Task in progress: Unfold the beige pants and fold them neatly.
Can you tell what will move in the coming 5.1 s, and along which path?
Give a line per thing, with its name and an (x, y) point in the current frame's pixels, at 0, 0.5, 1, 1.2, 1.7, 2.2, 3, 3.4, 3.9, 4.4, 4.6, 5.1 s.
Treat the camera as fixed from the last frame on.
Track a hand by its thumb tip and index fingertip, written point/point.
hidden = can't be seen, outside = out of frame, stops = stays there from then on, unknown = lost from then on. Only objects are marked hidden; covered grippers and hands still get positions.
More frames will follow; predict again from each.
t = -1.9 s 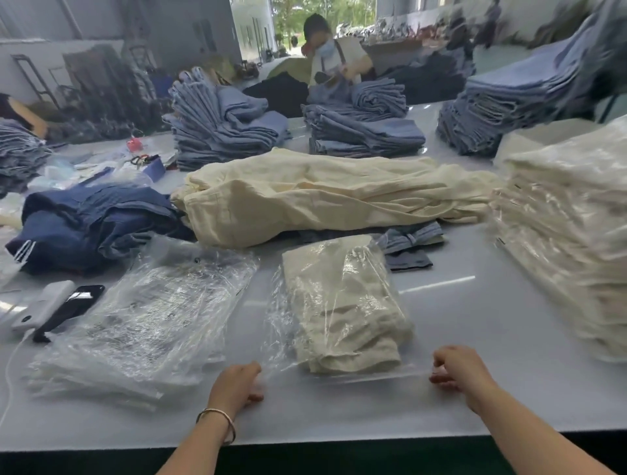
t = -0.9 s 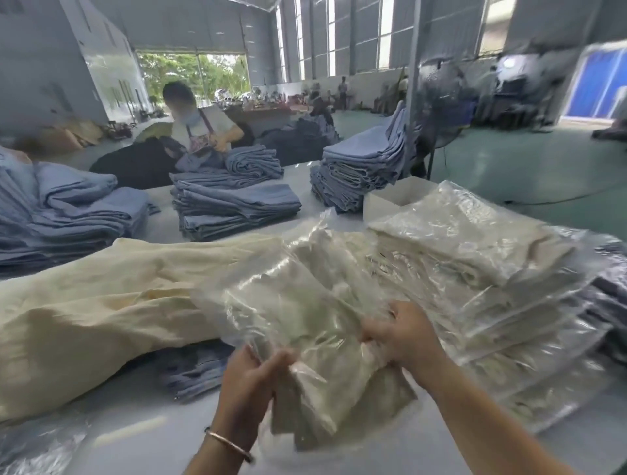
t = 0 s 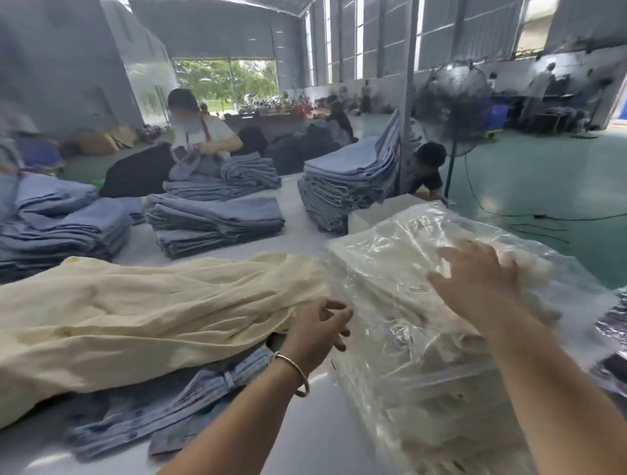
beige pants: (127, 348) (127, 348) (127, 348) (98, 354) (86, 438) (65, 461) outside outside outside outside outside outside
left hand: (348, 311)/(345, 311) (50, 456)/(58, 461) outside outside outside outside outside outside outside outside outside outside
right hand: (428, 269)/(435, 244) (125, 380)/(126, 361) (6, 385)/(34, 312) (54, 358)/(65, 342) outside (157, 447)/(154, 429) outside outside outside outside outside outside

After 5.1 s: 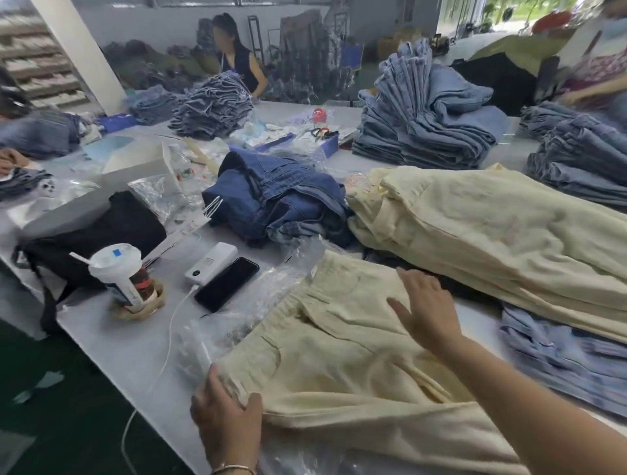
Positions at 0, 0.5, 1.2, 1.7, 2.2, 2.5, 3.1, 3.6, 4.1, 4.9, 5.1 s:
beige pants: (411, 392) (438, 404) (487, 416) (580, 473) outside outside (525, 464) (534, 429) (582, 404) (576, 392) (603, 414)
left hand: (256, 400)/(218, 369) (327, 375)/(322, 355) (581, 460)/(553, 420) outside outside outside (506, 419)/(525, 388) (483, 396)/(499, 391) (501, 330)/(489, 346) (586, 411)/(600, 452) outside
right hand: (388, 296)/(398, 269) (476, 390)/(464, 367) outside outside outside outside outside outside outside outside outside

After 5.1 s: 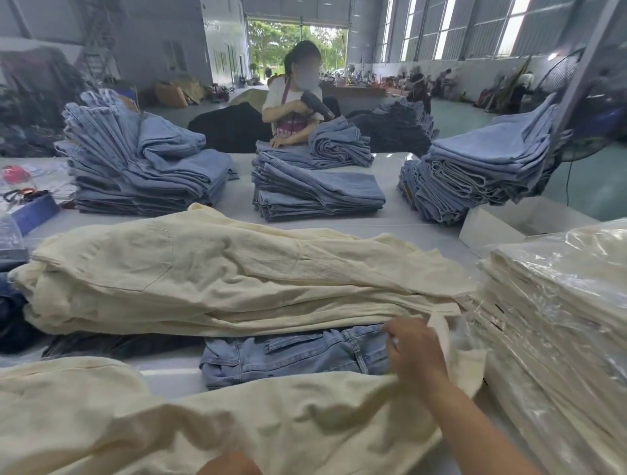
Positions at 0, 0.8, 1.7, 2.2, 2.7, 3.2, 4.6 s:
beige pants: (235, 426) (249, 417) (255, 435) (256, 428) (253, 413) (248, 436) (231, 439)
left hand: outside (195, 372)/(195, 378) (287, 445)/(270, 426) (222, 382)/(214, 393) (338, 432)/(328, 431) outside/(323, 454) (201, 383)/(164, 350)
right hand: (392, 335)/(384, 330) (400, 461)/(392, 457) (451, 397)/(433, 390) (446, 363)/(440, 341) (427, 387)/(433, 380) (474, 428)/(474, 435) (426, 350)/(416, 325)

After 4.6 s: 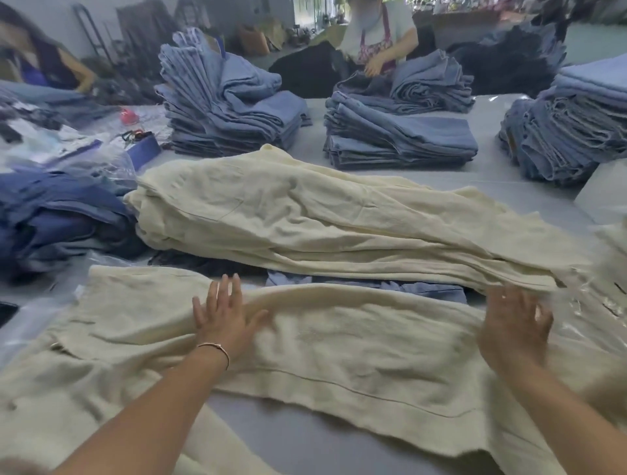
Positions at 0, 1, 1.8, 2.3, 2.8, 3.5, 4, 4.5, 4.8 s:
beige pants: (284, 357) (224, 359) (216, 343) (226, 376) (248, 415) (290, 453) (286, 456) (236, 469) (134, 473)
left hand: (262, 306)/(234, 273) (205, 280)/(217, 280) (195, 255)/(193, 246) (186, 333)/(199, 308) outside/(279, 451) (239, 447)/(232, 433) outside outside outside
right hand: (502, 320)/(494, 292) (234, 328)/(246, 306) (200, 368)/(219, 380) (264, 347)/(283, 322) outside outside outside outside outside

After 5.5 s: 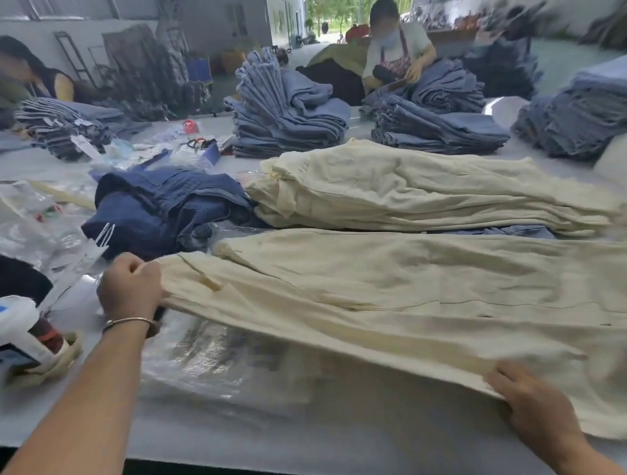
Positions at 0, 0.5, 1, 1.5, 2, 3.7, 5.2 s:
beige pants: (402, 304) (402, 350) (401, 340) (385, 311) (342, 305) (372, 370) (377, 383)
left hand: (148, 267)/(147, 277) (178, 358)/(163, 341) (290, 344)/(290, 331) (252, 296)/(257, 294) (242, 265)/(244, 248) (147, 343)/(158, 341) (266, 338)/(269, 335)
right hand: (526, 431)/(503, 401) outside/(560, 452) (537, 393)/(525, 394) (391, 291)/(382, 291) (355, 247)/(351, 232) (414, 369)/(402, 349) (445, 395)/(440, 389)

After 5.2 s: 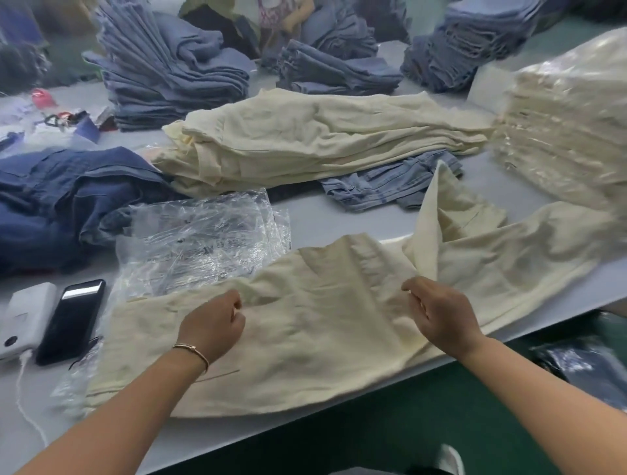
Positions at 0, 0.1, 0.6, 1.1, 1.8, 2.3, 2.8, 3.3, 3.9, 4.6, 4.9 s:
beige pants: (353, 313) (359, 308) (425, 279) (433, 269) (421, 249) (432, 243) (416, 258) (433, 260) (428, 256) (428, 255) (431, 252)
left hand: (237, 308)/(238, 305) (279, 280)/(281, 274) (427, 216)/(415, 208) (427, 175)/(432, 179) (517, 232)/(518, 207) (514, 201)/(497, 197) (437, 226)/(430, 217) (458, 215)/(444, 225) (421, 210)/(419, 214) (439, 212)/(432, 220) (436, 222)/(431, 224)
right hand: (413, 299)/(409, 295) (445, 291)/(436, 272) (527, 236)/(523, 210) (496, 220)/(500, 216) (550, 195)/(544, 192) (580, 225)/(568, 197) (509, 198)/(486, 188) (547, 219)/(528, 204) (542, 202)/(528, 195) (520, 194)/(518, 185) (528, 181)/(512, 160)

